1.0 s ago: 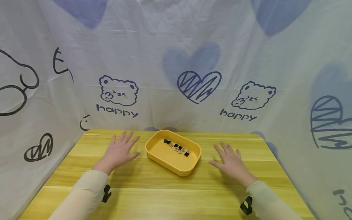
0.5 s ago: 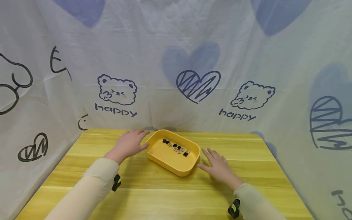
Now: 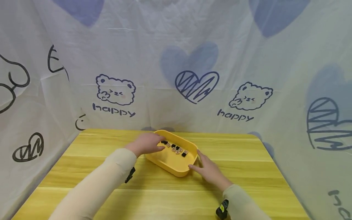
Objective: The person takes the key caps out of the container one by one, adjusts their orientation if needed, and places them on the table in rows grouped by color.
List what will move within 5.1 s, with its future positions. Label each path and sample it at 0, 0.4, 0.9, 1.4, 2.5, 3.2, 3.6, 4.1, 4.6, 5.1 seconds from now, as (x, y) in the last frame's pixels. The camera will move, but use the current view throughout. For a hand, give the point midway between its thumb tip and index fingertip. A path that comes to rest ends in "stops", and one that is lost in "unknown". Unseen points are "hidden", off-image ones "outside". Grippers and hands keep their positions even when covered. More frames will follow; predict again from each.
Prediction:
black key cap: (184, 155) (184, 155) (184, 155) (184, 154) (180, 159) (182, 159) (177, 164) (172, 177) (171, 187) (172, 188)
left hand: (164, 143) (172, 144) (178, 151) (183, 157) (179, 161) (182, 158) (178, 164) (172, 175) (172, 185) (172, 185)

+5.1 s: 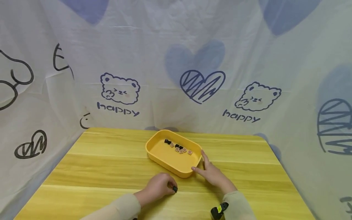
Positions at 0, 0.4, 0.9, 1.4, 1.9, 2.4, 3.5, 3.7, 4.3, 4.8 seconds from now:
black key cap: (166, 141) (166, 141) (166, 141) (166, 141) (166, 141) hidden (164, 148) stops
left hand: (175, 186) (175, 187) (176, 179) (171, 156) (166, 147) (169, 144) (165, 148) (164, 151) (167, 151) (168, 150)

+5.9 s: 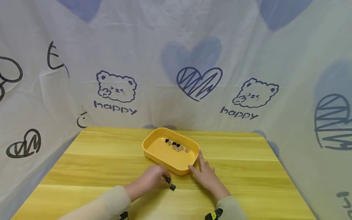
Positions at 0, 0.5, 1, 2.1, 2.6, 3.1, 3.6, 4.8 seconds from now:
black key cap: (168, 180) (169, 185) (170, 185) stops
left hand: (169, 179) (169, 184) (172, 185) (169, 184) (170, 184) (172, 176) (170, 154) (165, 143)

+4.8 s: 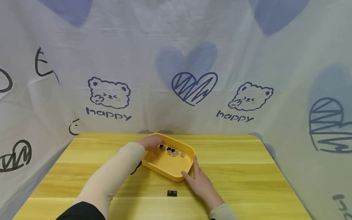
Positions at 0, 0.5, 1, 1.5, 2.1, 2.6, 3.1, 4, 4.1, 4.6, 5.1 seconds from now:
black key cap: (161, 146) (159, 153) (160, 160) (164, 159) (164, 166) (164, 181) (165, 190) (164, 193) stops
left hand: (161, 148) (160, 150) (160, 159) (164, 159) (166, 164) (165, 179) (165, 188) (163, 189) (163, 189) (164, 190) (164, 187)

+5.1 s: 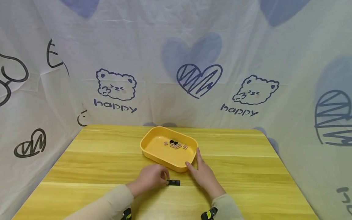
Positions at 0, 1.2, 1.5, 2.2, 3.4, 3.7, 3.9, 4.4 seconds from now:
black key cap: (172, 141) (172, 141) (172, 141) (170, 145) (168, 148) (164, 149) (163, 153) (162, 165)
left hand: (167, 177) (169, 145) (170, 143) (169, 146) (169, 149) (165, 149) (163, 153) (163, 164)

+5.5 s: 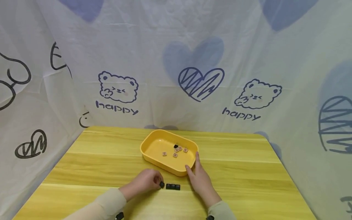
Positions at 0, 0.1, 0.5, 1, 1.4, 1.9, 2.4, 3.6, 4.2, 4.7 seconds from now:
black key cap: (176, 146) (176, 146) (176, 146) (176, 146) (176, 146) (176, 146) (176, 146) (173, 149) (171, 155) (170, 155)
left hand: (161, 181) (161, 182) (162, 183) (163, 183) (165, 175) (169, 160) (171, 151) (173, 150) (173, 155) (172, 154)

